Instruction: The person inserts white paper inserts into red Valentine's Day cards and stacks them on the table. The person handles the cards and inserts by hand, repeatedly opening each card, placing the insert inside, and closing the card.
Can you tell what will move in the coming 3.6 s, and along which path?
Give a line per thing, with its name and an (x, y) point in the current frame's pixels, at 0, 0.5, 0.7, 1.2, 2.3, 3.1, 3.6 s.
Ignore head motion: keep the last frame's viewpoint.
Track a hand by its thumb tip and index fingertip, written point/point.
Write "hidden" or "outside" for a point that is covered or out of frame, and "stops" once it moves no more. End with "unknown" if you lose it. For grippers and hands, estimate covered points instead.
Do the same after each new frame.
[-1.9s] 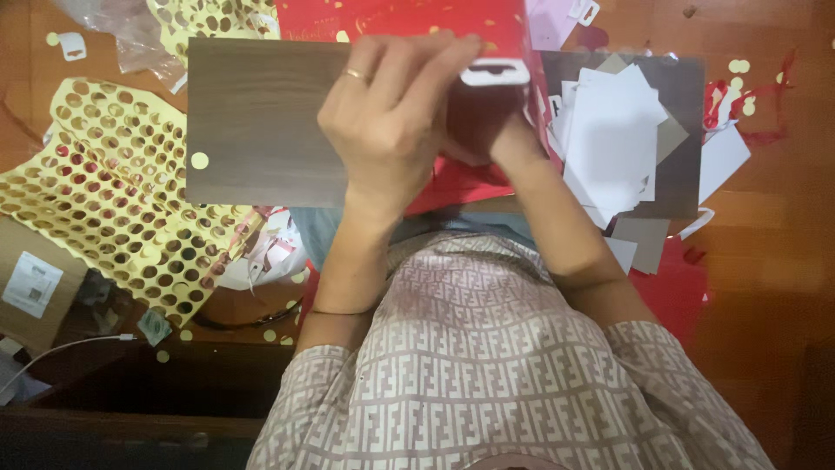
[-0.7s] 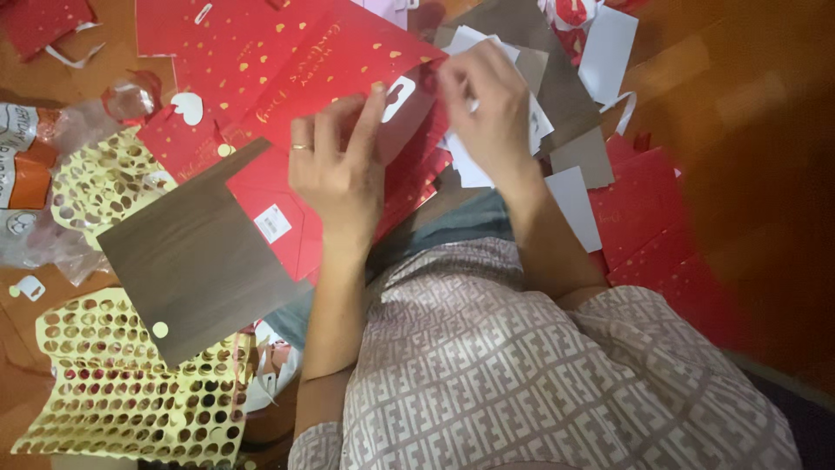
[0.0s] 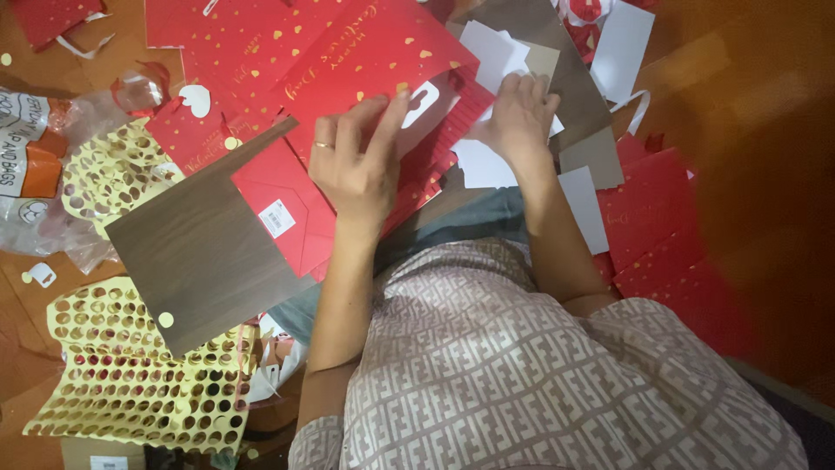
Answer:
red Valentine's gift bag: (378, 72) (342, 73) (337, 77) (300, 92) (290, 142) (285, 146) (257, 182)
white and gray cardboard insert: (502, 111) (499, 78) (501, 85) (378, 234) hidden hidden (274, 179)
left hand: (379, 121)/(400, 90) (353, 116)/(361, 98) (341, 118)/(350, 101) (291, 135)/(289, 100) (211, 137)/(200, 110) (187, 158)/(166, 140) (168, 141)/(158, 146)
right hand: (459, 133)/(511, 83) (488, 84)/(513, 57) (493, 61)/(507, 58) (402, 233)/(387, 228) (268, 154)/(261, 145) (249, 184)/(234, 164) (376, 238)/(334, 42)

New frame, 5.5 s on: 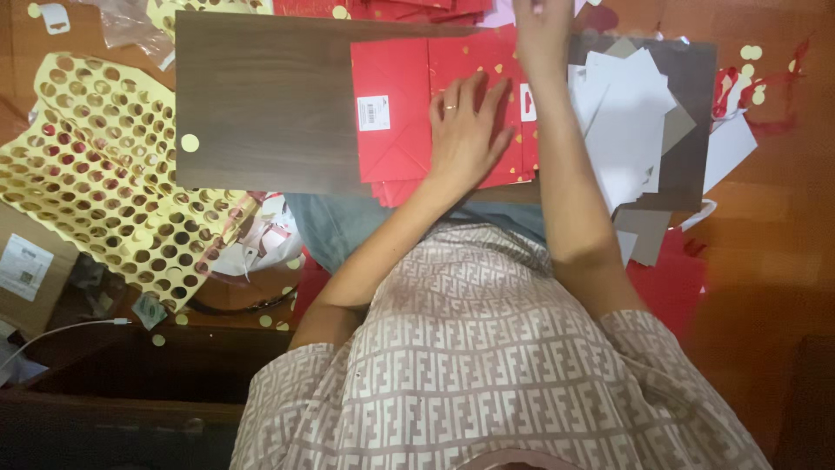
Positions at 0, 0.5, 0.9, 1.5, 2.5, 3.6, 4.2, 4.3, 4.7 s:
red Valentine's gift bag: (433, 110) (433, 110) (428, 93) (504, 65) (595, 58) (631, 77) (624, 64) (619, 63) (607, 53)
white and gray cardboard insert: (624, 131) (624, 131) (624, 131) (624, 131) (624, 131) (624, 131) (624, 131) (624, 131) (646, 150)
left hand: (512, 132)/(502, 76) (530, 155)/(510, 73) (490, 127)/(487, 105) (510, 141)/(530, 111) (556, 112)/(623, 86) (637, 174)/(670, 158) (617, 170)/(645, 149) (610, 163)/(641, 146) (594, 136)/(630, 122)
right hand: outside (541, 47)/(536, 41) (550, 49)/(546, 41) (493, 98)/(498, 73) (641, 109)/(657, 98) (622, 173)/(684, 166) (626, 170)/(701, 155) (627, 169)/(702, 155) (688, 150)/(747, 134)

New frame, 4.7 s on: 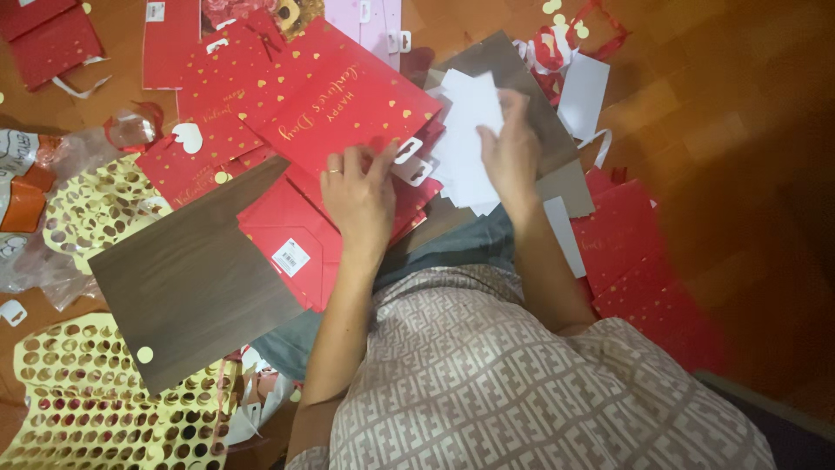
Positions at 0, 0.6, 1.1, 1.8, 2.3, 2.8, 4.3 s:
red Valentine's gift bag: (342, 111) (277, 123) (112, 218) (166, 208) (185, 194) (181, 204) (247, 177)
white and gray cardboard insert: (472, 133) (359, 212) (309, 188) hidden hidden hidden hidden
left hand: (381, 168)/(393, 145) (281, 162)/(277, 142) (220, 216)/(211, 193) (198, 220)/(183, 199) (156, 190)/(128, 178) (143, 210)/(118, 198) (225, 194)/(215, 180)
right hand: (475, 126)/(501, 91) (369, 231)/(358, 217) (319, 190)/(317, 183) (277, 209)/(255, 185) (255, 173)/(241, 152) (229, 228)/(221, 213) (309, 162)/(308, 125)

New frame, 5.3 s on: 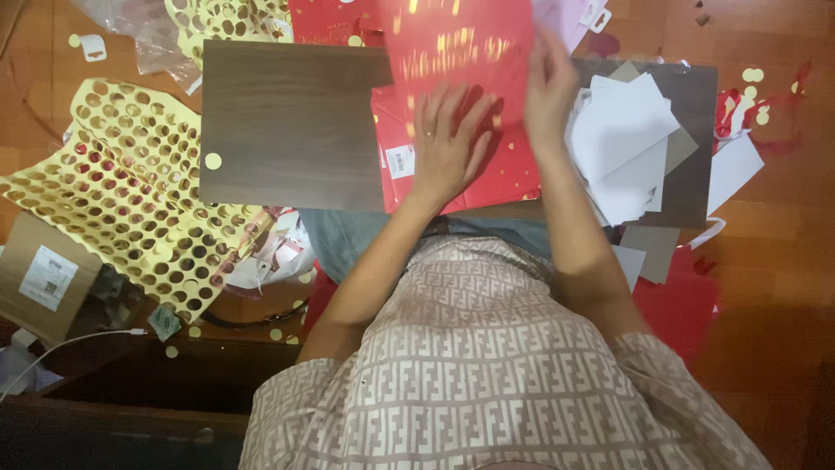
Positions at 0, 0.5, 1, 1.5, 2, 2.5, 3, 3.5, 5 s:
red Valentine's gift bag: (459, 50) (429, 23) (429, 23) (429, 23) (429, 23) hidden hidden hidden hidden
red Valentine's gift bag: (463, 154) (463, 154) (463, 154) (466, 142) (446, 145) (502, 87) (505, 64) (604, 48) (690, 101)
left hand: (487, 135)/(482, 96) (481, 130)/(484, 101) (483, 135)/(484, 117) (513, 143)/(493, 136) (499, 162)/(492, 138) (528, 180)/(551, 158) (500, 135)/(520, 120) (487, 108)/(529, 78) (553, 189)/(572, 169)
right hand: (535, 50)/(540, 24) outside/(542, 6) (531, 115)/(534, 96) (535, 119)/(549, 80) (507, 162)/(489, 147) (472, 167)/(462, 142) (477, 150)/(470, 123) (549, 128)/(556, 130) (616, 157)/(694, 126)

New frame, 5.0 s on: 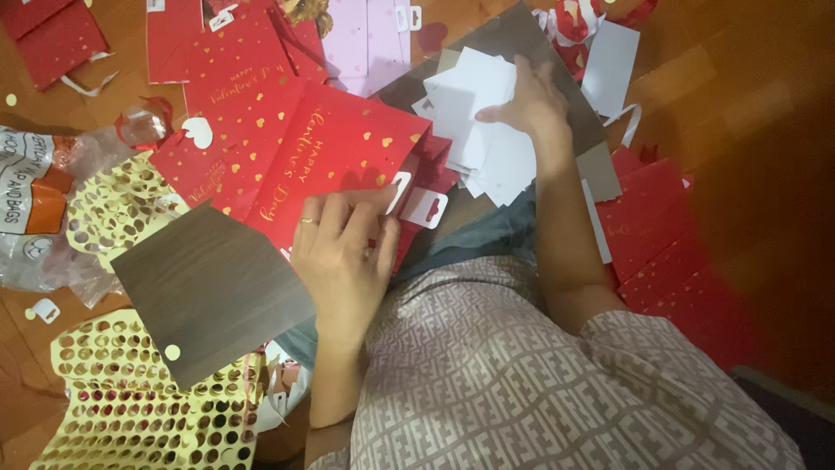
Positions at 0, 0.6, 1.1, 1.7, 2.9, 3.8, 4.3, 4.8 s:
red Valentine's gift bag: (333, 157) (332, 156) (314, 151) (273, 152) (313, 145) (313, 147) (310, 154) (317, 196)
white and gray cardboard insert: (485, 104) (494, 103) (475, 62) (332, 202) hidden hidden hidden (312, 211)
left hand: (389, 216)/(385, 196) (380, 212)/(377, 193) (320, 200)/(319, 173) (248, 208)/(241, 184) (245, 165)/(232, 150) (258, 158)/(247, 147) (254, 196)/(239, 177) (222, 167)/(211, 147)
right hand: (480, 120)/(521, 55) (501, 87)/(521, 53) (489, 97)/(498, 72) (380, 163)/(342, 154) (371, 125)/(374, 125) (319, 151)/(321, 148) (316, 187)/(316, 183) (462, 224)/(419, 36)

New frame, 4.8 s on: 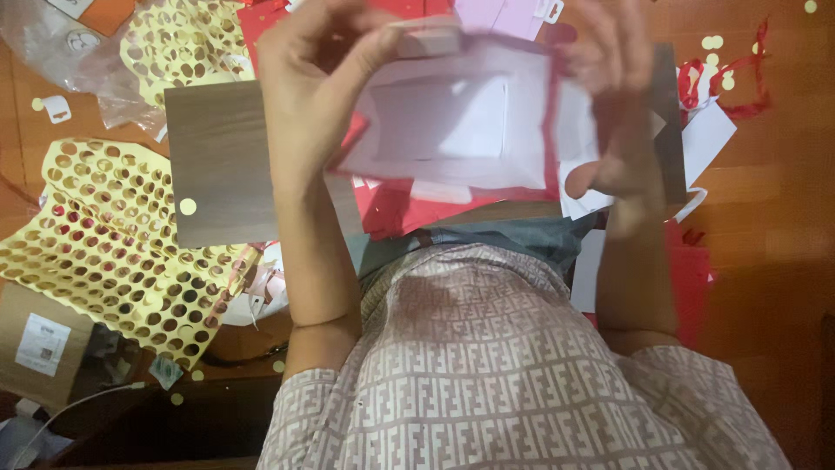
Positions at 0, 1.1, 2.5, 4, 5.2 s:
red Valentine's gift bag: (444, 111) (445, 86) (387, 28) (387, 28) hidden
red Valentine's gift bag: (431, 206) (431, 206) (431, 206) (398, 120) (402, 55)
left hand: (385, 33)/(383, 8) (381, 106)/(367, 68) (424, 130)/(413, 106) (456, 145)/(457, 137) (414, 113)/(430, 71)
right hand: (572, 199)/(630, 1) (490, 104)/(498, 80) outside (475, 163)/(467, 141) (442, 136)/(429, 115)

